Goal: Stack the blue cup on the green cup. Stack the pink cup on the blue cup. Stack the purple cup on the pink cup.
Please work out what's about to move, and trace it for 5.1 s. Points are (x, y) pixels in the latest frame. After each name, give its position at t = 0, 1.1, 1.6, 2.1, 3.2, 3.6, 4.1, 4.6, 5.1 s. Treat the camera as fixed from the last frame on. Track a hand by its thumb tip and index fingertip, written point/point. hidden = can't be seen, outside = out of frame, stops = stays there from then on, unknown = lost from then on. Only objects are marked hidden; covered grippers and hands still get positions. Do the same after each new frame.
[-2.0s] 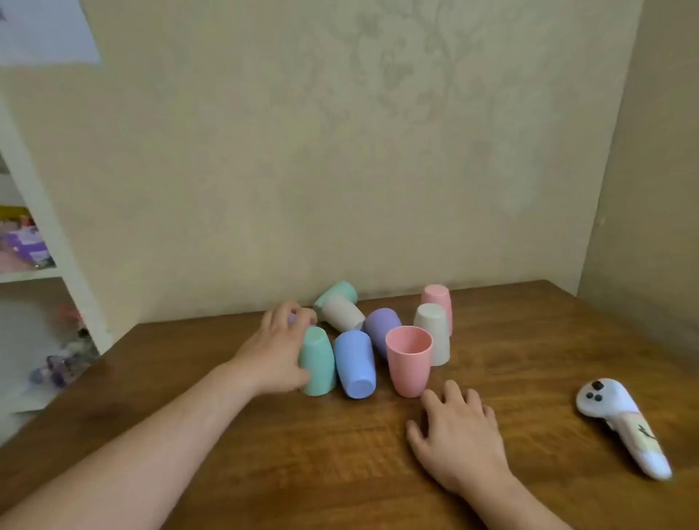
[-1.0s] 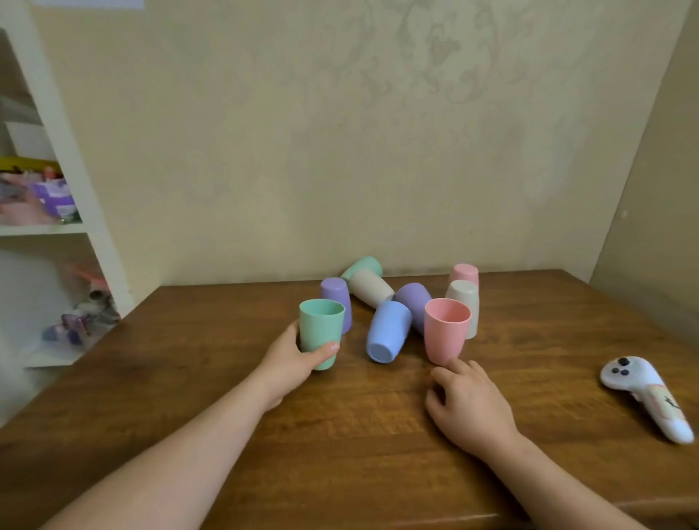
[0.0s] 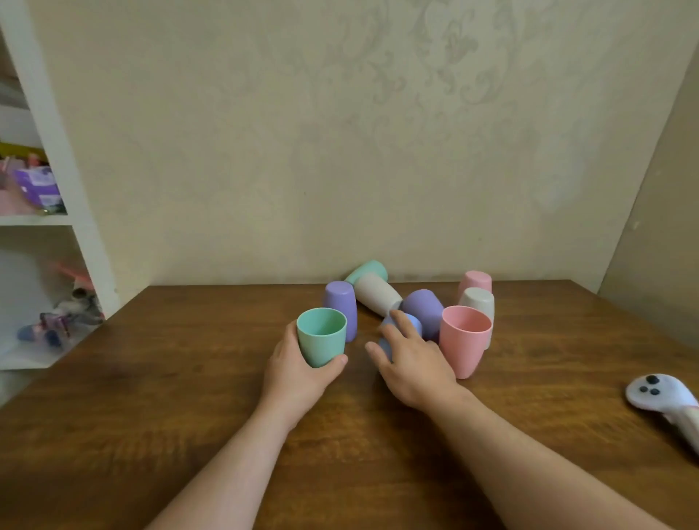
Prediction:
green plastic cup: (322, 340) (341, 350) (349, 370) (363, 354) (369, 359) (369, 361) (368, 365) (379, 360) (380, 353)
blue plastic cup: (398, 331) (345, 296) (345, 311) (357, 313) (364, 311) (370, 312) (369, 315) (364, 319) (369, 315)
pink plastic cup: (464, 340) (464, 340) (464, 340) (464, 340) (441, 340) (444, 340) (438, 251) (380, 283) (378, 285)
left hand: (345, 356)/(312, 324) (363, 365)/(323, 313) (360, 333)/(347, 297) (397, 332)/(359, 296) (397, 323)/(363, 290) (403, 331)/(371, 296) (396, 334)/(368, 304) (404, 323)/(388, 294) (407, 306)/(376, 285)
right hand: (368, 343)/(376, 329) (322, 313)/(357, 259) (327, 335)/(353, 287) (388, 306)/(405, 235) (412, 359)/(445, 323) (417, 357)/(456, 323) (413, 257)/(452, 216) (359, 309)/(384, 257) (415, 292)/(405, 250)

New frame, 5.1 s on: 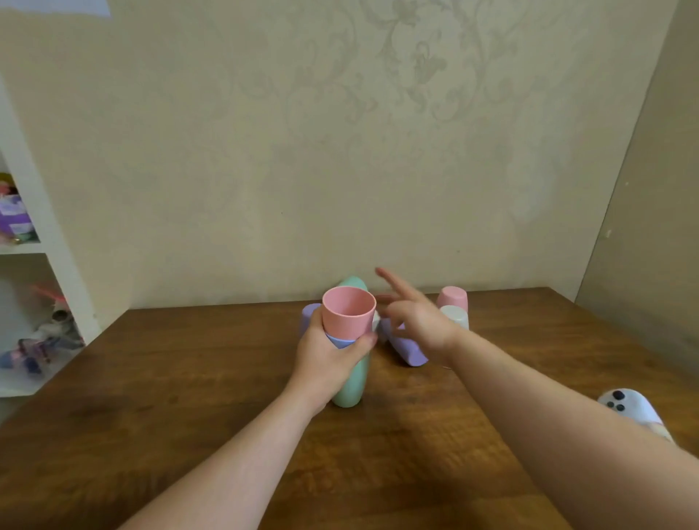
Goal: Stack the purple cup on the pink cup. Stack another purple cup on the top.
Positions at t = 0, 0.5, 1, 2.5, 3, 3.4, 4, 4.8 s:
green plastic cup: (352, 382) (353, 382) (353, 383) (352, 380) (373, 365) (377, 364) (367, 375) (362, 375)
blue plastic cup: (342, 342) (343, 343) (343, 344) (358, 344) (375, 340) (375, 340) (372, 335) (368, 336)
pink plastic cup: (348, 315) (345, 313) (346, 314) (358, 322) (377, 314) (379, 315) (374, 313) (370, 313)
purple plastic cup: (406, 346) (394, 349) (391, 341) (359, 287) (379, 280) (381, 281) (375, 279) (372, 279)
purple plastic cup: (309, 322) (309, 322) (309, 322) (309, 322) (309, 322) (316, 351) (285, 328) (312, 231)
left hand: (378, 334)/(348, 312) (375, 335)/(346, 313) (373, 333)/(344, 312) (373, 386)/(355, 345) (305, 370)/(314, 365) (300, 359)/(296, 344) (301, 342)/(275, 302) (326, 218)/(299, 204)
right hand: (386, 319)/(377, 275) (383, 336)/(398, 306) (373, 354)/(408, 309) (331, 365)/(359, 310) (348, 363)/(378, 326) (351, 367)/(383, 325) (346, 346)/(374, 317) (339, 347)/(372, 318)

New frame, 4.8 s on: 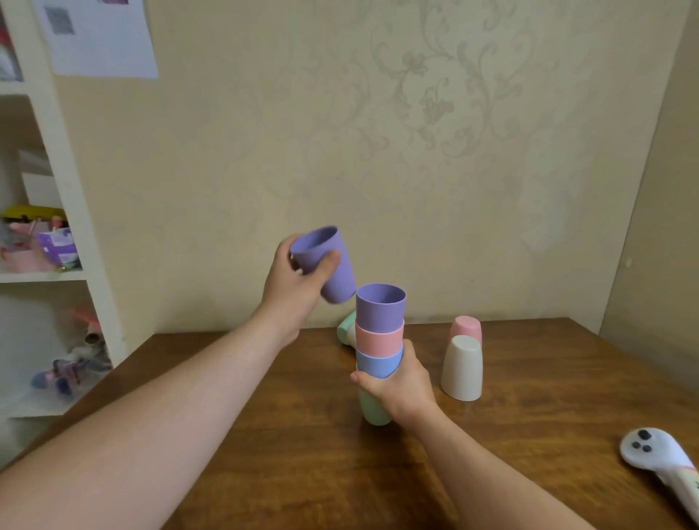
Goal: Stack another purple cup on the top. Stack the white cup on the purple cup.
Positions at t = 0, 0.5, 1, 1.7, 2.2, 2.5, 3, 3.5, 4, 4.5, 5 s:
green plastic cup: (372, 404) (370, 402) (368, 401) (368, 400) (375, 393) (376, 392) (376, 393) (377, 393) (377, 393) (378, 385) (380, 381)
pink plastic cup: (379, 342) (377, 340) (379, 340) (378, 333) (373, 336) (375, 335) (375, 336) (375, 335) (375, 335) (376, 331) (377, 326)
purple plastic cup: (324, 263) (375, 272) (370, 277) (368, 279) (370, 279) (371, 277) (370, 278) (373, 282) (364, 289) (375, 280) (379, 276)
white plastic cup: (463, 368) (463, 368) (463, 368) (463, 368) (463, 368) (438, 364) (392, 205) (385, 236) (373, 249) (377, 246) (380, 244)
pink plastic cup: (465, 329) (465, 329) (465, 329) (465, 329) (465, 329) (465, 329) (465, 329) (465, 329) (465, 329) (465, 329) (452, 344)
left hand: (338, 251)/(314, 238) (391, 285)/(376, 254) (398, 291)/(362, 256) (397, 341)/(372, 300) (396, 346)/(379, 326) (398, 345)/(377, 322) (401, 337)/(379, 312) (400, 337)/(372, 311) (399, 336)/(383, 319) (401, 341)/(377, 315) (402, 338)/(379, 313)
right hand: (350, 375)/(383, 346) (348, 373)/(378, 343) (346, 371)/(377, 340) (343, 378)/(375, 340) (478, 387)/(436, 354) (452, 381)/(444, 346) (379, 195)/(419, 162) (362, 251)/(396, 209) (353, 270)/(386, 230) (436, 277)/(460, 248) (459, 356)/(447, 332)

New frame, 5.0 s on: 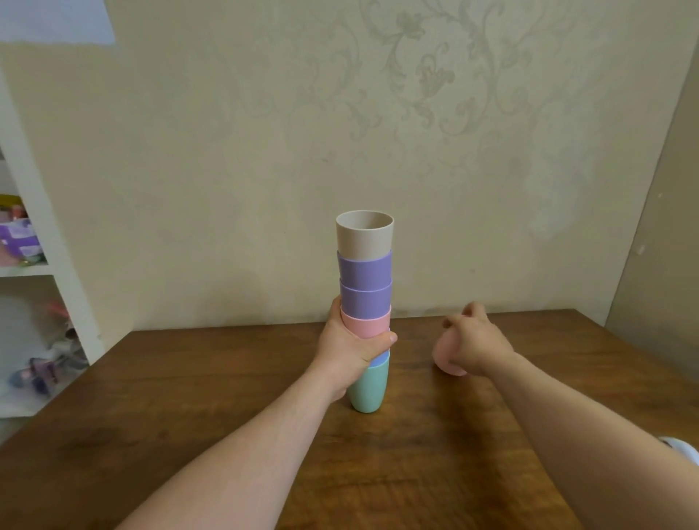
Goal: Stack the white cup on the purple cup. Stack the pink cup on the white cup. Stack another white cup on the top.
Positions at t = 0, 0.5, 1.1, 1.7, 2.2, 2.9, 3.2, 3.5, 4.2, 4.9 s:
green plastic cup: (369, 387) (365, 398) (363, 400) (362, 399) (341, 391) (331, 388) (331, 391) (332, 394) (332, 393) (326, 376)
blue plastic cup: (380, 358) (377, 368) (364, 365) (365, 365) (343, 358) (336, 357) (335, 359) (336, 360) (336, 359) (334, 344)
pink plastic cup: (367, 326) (362, 334) (369, 340) (373, 341) (351, 337) (346, 336) (345, 336) (345, 338) (345, 339) (339, 328)
purple plastic cup: (366, 304) (361, 310) (375, 316) (379, 320) (338, 301) (337, 301) (336, 303) (334, 302) (335, 302) (325, 296)
purple plastic cup: (365, 273) (360, 279) (363, 281) (359, 285) (334, 277) (335, 279) (333, 279) (332, 279) (333, 280) (323, 269)
white plastic cup: (365, 235) (358, 240) (365, 234) (343, 243) (322, 239) (297, 236) (297, 239) (300, 240) (304, 237) (306, 234)
pink plastic cup: (450, 350) (456, 400) hidden (326, 113) (312, 192) (284, 198) (278, 194) (273, 185) (278, 187) (295, 198)
white plastic cup: hidden hidden hidden hidden (372, 346) (376, 361) (394, 348) (392, 172) (316, 155) (316, 168)
left hand: (394, 339)/(369, 310) (397, 345)/(362, 310) (398, 288)/(362, 261) (389, 293)/(370, 273) (369, 298)/(336, 275) (362, 304)/(333, 274) (362, 304)/(333, 276) (367, 304)/(335, 274) (364, 305)/(333, 276) (354, 305)/(327, 282)
right hand: (457, 355)/(444, 328) (436, 409)/(450, 354) (408, 135)/(445, 112) (336, 225)/(370, 186) (378, 238)/(398, 216) (351, 347)/(370, 323) (368, 345)/(390, 319) (390, 161)/(408, 162) (307, 182)/(342, 135) (370, 272)/(385, 254)

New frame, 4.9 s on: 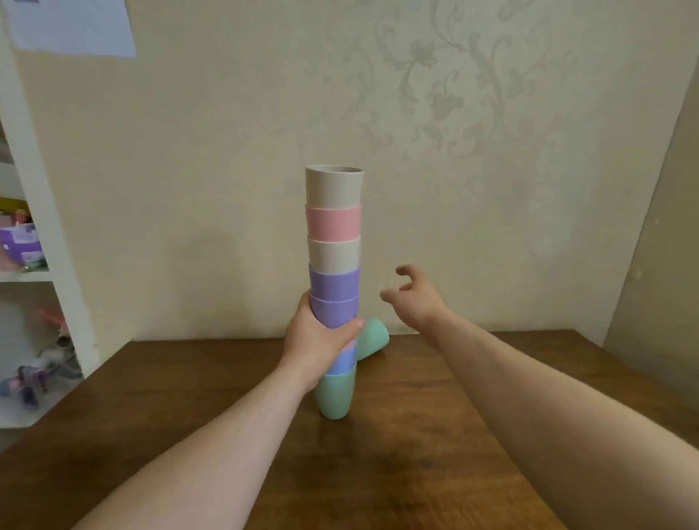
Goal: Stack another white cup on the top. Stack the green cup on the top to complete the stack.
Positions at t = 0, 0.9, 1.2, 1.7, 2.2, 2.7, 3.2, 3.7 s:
green plastic cup: (335, 394) (326, 382) (328, 389) (341, 415) (340, 415) (345, 416) (351, 381) (354, 359)
blue plastic cup: (343, 362) (333, 353) (335, 358) (348, 379) (347, 379) (343, 375) (350, 352) (354, 335)
pink plastic cup: (348, 345) (340, 338) (343, 341) (355, 361) (354, 360) (346, 353) (350, 329) (354, 316)
purple plastic cup: (335, 313) (328, 308) (330, 310) (342, 325) (342, 324) (348, 327) (351, 305) (354, 295)
purple plastic cup: (334, 285) (327, 283) (329, 285) (343, 296) (341, 296) (350, 298) (350, 280) (354, 271)
white plastic cup: (334, 256) (328, 254) (329, 255) (342, 266) (341, 264) (350, 266) (350, 252) (354, 244)
pink plastic cup: (333, 223) (327, 222) (328, 224) (342, 230) (339, 231) (351, 231) (349, 222) (354, 215)
white plastic cup: (333, 187) (326, 186) (327, 186) (337, 190) (331, 194) (351, 194) (349, 190) (354, 185)
green plastic cup: (371, 339) (379, 335) (398, 244) (350, 87) (329, 138) (354, 151) stops
left hand: (364, 323)/(337, 299) (350, 317)/(331, 300) (354, 322)/(334, 302) (370, 334)/(350, 310) (369, 333)/(353, 318) (368, 416)/(347, 357) (361, 389)/(351, 349) (357, 375)/(341, 342)
right hand: (380, 289)/(394, 272) (365, 340)/(394, 319) (395, 232)/(412, 226) (335, 111)/(388, 60) (332, 174)/(355, 114) (334, 391)/(345, 341) (333, 381)/(349, 347) (340, 363)/(355, 329)

